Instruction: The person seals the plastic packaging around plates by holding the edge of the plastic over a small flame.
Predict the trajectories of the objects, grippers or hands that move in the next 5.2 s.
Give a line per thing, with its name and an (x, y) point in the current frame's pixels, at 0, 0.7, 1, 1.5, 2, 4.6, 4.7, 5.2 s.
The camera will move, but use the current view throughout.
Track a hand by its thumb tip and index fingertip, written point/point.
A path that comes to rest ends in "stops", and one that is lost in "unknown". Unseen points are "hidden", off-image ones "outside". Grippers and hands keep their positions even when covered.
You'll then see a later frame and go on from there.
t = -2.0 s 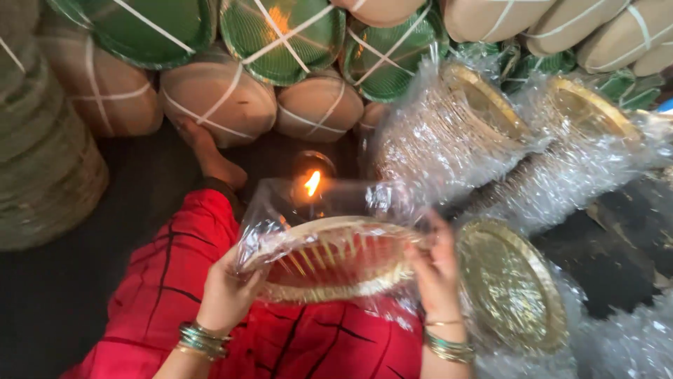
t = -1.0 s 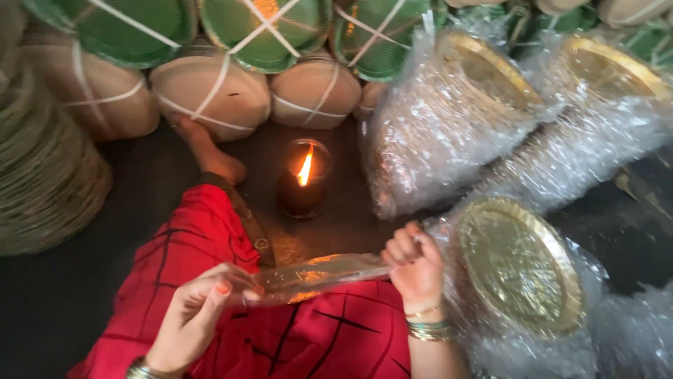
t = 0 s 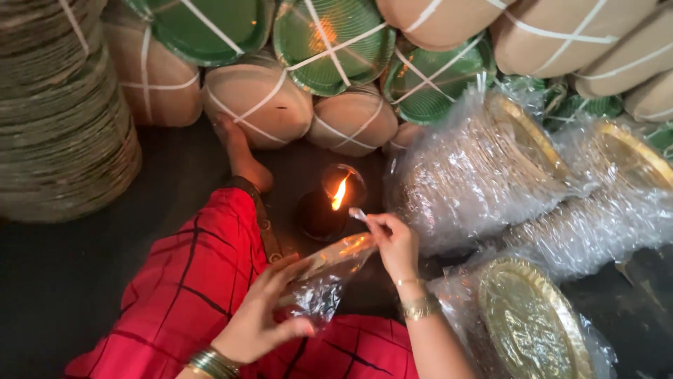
plastic-wrapped pack of gold plates: (321, 272) (324, 293) (338, 300) (329, 268) (311, 250) hidden hidden hidden
plastic-wrapped pack of gold plates: (531, 326) (531, 326) (531, 326) (531, 326) (531, 326) (348, 346) (353, 319) (338, 267)
left hand: (305, 309)/(300, 264) (313, 360)/(342, 346) outside/(330, 373) (321, 276)/(314, 253) (283, 256)/(286, 237) (283, 309)/(283, 285) (287, 293)/(286, 260) (277, 254)/(286, 235)
right hand: (372, 221)/(372, 219) (401, 288)/(386, 272) (401, 346)/(387, 295) (371, 238)/(374, 243) (350, 196)/(350, 194) unknown

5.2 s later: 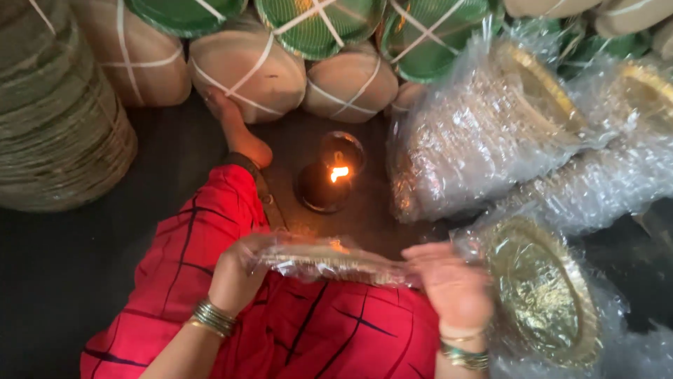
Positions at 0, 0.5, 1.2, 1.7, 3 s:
plastic-wrapped pack of gold plates: (334, 264) (346, 265) (361, 301) (329, 268) (327, 302)
left hand: (269, 258)/(276, 239) (259, 261)/(264, 254) (408, 260)/(401, 255) (323, 319)/(310, 263) (339, 318)/(331, 313)
right hand: (437, 272)/(415, 243) (453, 248)/(441, 237) (424, 269)/(415, 239) (373, 208)/(374, 206) (359, 332)/(363, 322)

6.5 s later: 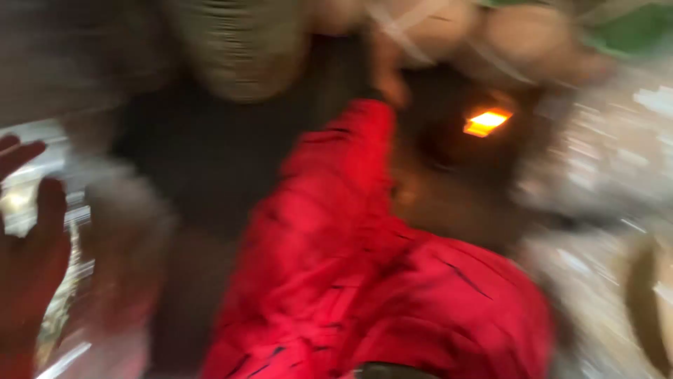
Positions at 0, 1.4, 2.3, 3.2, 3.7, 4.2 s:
plastic-wrapped pack of gold plates: (650, 300) (481, 216) (464, 227) (439, 229) (431, 231) (410, 194)
left hand: (137, 178)/(111, 153) (379, 188)/(383, 197) (441, 212)/(438, 197) (409, 309)/(426, 299) (444, 259)/(440, 252) (389, 200)/(384, 187)
right hand: (656, 240)/(664, 228) (592, 242)/(578, 233) (512, 198)/(510, 193) (522, 278)/(495, 247) (458, 286)/(467, 272) (460, 138)/(462, 137)

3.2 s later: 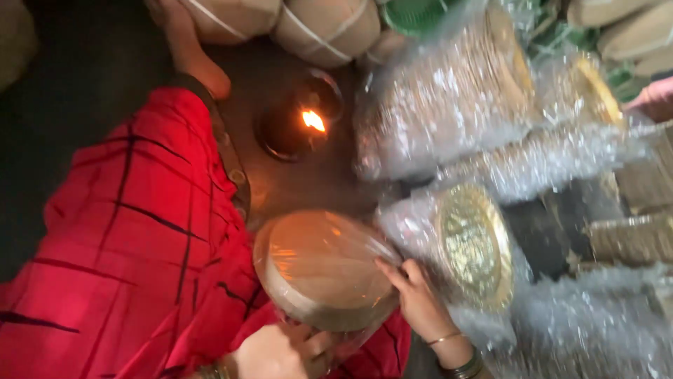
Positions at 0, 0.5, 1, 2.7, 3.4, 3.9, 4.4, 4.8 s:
plastic-wrapped pack of gold plates: (328, 271) (323, 294) (292, 236) hidden hidden hidden hidden hidden
plastic-wrapped pack of gold plates: (473, 247) (473, 247) (473, 247) hidden hidden (357, 236) (338, 250) (359, 259)
left hand: (310, 369)/(326, 350) (340, 318)/(335, 309) (268, 239)/(260, 222) outside (251, 366)/(249, 319) (276, 246)/(280, 214) (278, 246)/(283, 220) (294, 257)/(299, 263)
right hand: (405, 286)/(379, 262) (355, 322)/(361, 307) (333, 156)/(334, 154) unknown

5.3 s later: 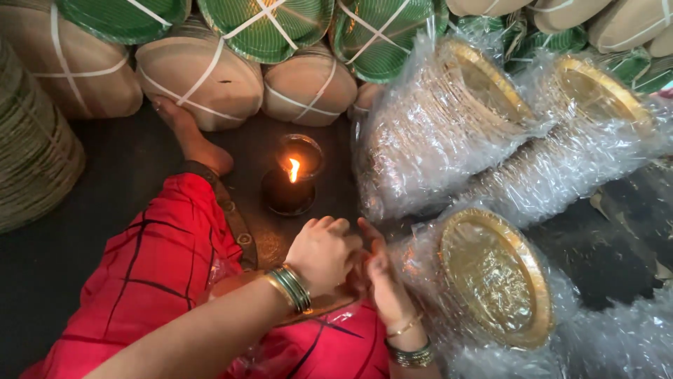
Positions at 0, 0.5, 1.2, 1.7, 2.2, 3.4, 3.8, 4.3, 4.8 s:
plastic-wrapped pack of gold plates: (294, 298) (288, 248) (286, 278) (271, 282) (264, 248) outside outside outside outside
left hand: (356, 258)/(351, 248) (257, 267)/(260, 238) (274, 351)/(294, 331) (275, 337)/(281, 322) (249, 264)/(247, 243) unknown
right hand: (386, 259)/(358, 227) (337, 189)/(337, 186) (381, 268)/(357, 254) (309, 341)/(312, 302) (304, 179)/(306, 176) (370, 230)/(373, 218) unknown

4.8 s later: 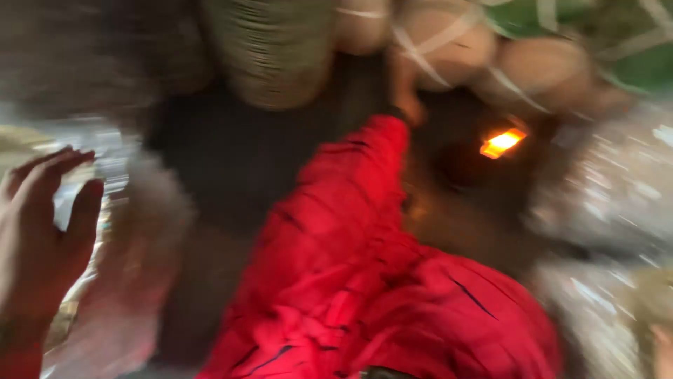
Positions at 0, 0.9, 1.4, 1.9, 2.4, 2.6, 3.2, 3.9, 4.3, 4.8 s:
plastic-wrapped pack of gold plates: hidden (507, 303) (453, 245) (482, 256) (492, 280) (460, 292) (471, 266) (432, 260) (433, 266) (438, 245)
left hand: (96, 185)/(85, 163) (416, 249)/(430, 268) (392, 230)/(403, 210) (422, 237)/(431, 226) (424, 219)/(427, 242) (508, 262)/(511, 251) (454, 259)/(455, 244) (412, 292)/(433, 283) (406, 333)/(431, 326) (415, 235)/(416, 221)
right hand: (646, 318)/(655, 308) (466, 366)/(467, 348) (521, 269)/(533, 248) (535, 288)/(530, 257) (620, 288)/(589, 294) (605, 293)/(540, 251) (527, 247)/(527, 239) (515, 255)/(511, 247) (506, 339)/(501, 291) (496, 226)/(496, 223)

